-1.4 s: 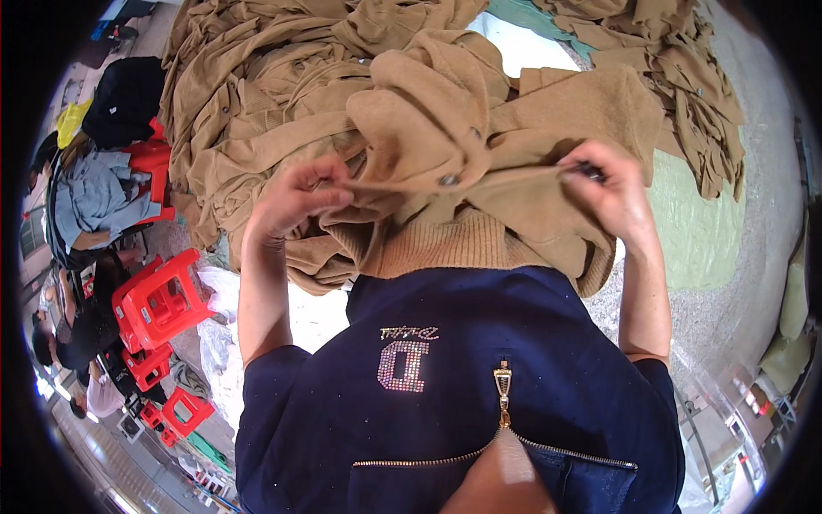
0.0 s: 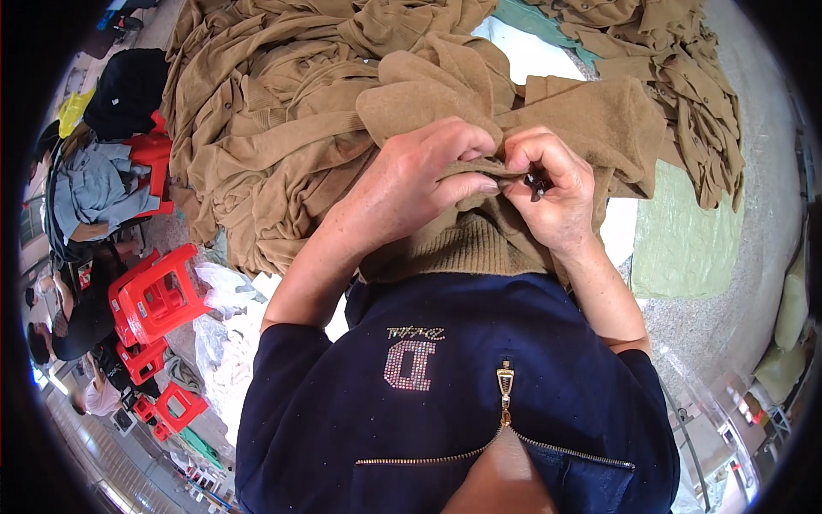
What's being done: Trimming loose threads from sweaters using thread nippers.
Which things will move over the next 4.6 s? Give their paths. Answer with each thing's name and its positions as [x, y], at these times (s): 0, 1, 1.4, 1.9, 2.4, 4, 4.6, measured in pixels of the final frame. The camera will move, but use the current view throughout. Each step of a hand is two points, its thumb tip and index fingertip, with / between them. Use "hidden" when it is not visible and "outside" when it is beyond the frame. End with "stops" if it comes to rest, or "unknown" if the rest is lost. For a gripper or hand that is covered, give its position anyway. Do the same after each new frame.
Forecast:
brown buttoned knit sweater: [495, 161] [492, 170] [486, 162] [486, 163] [483, 167] [519, 160] [511, 147]
black thread nippers: [537, 182] [534, 251] [480, 255] [555, 157] [528, 154] hidden [563, 253]
left hand: [487, 186]/[484, 153] [447, 206]/[446, 221] [427, 150]/[445, 144] [408, 157]/[431, 133] [428, 154]/[449, 134] [510, 158]/[509, 146] [520, 199]/[521, 160]
right hand: [502, 179]/[516, 164] [502, 226]/[506, 219] [464, 262]/[462, 254] [526, 163]/[534, 141] [494, 155]/[502, 141] [559, 230]/[570, 202] [531, 200]/[547, 183]

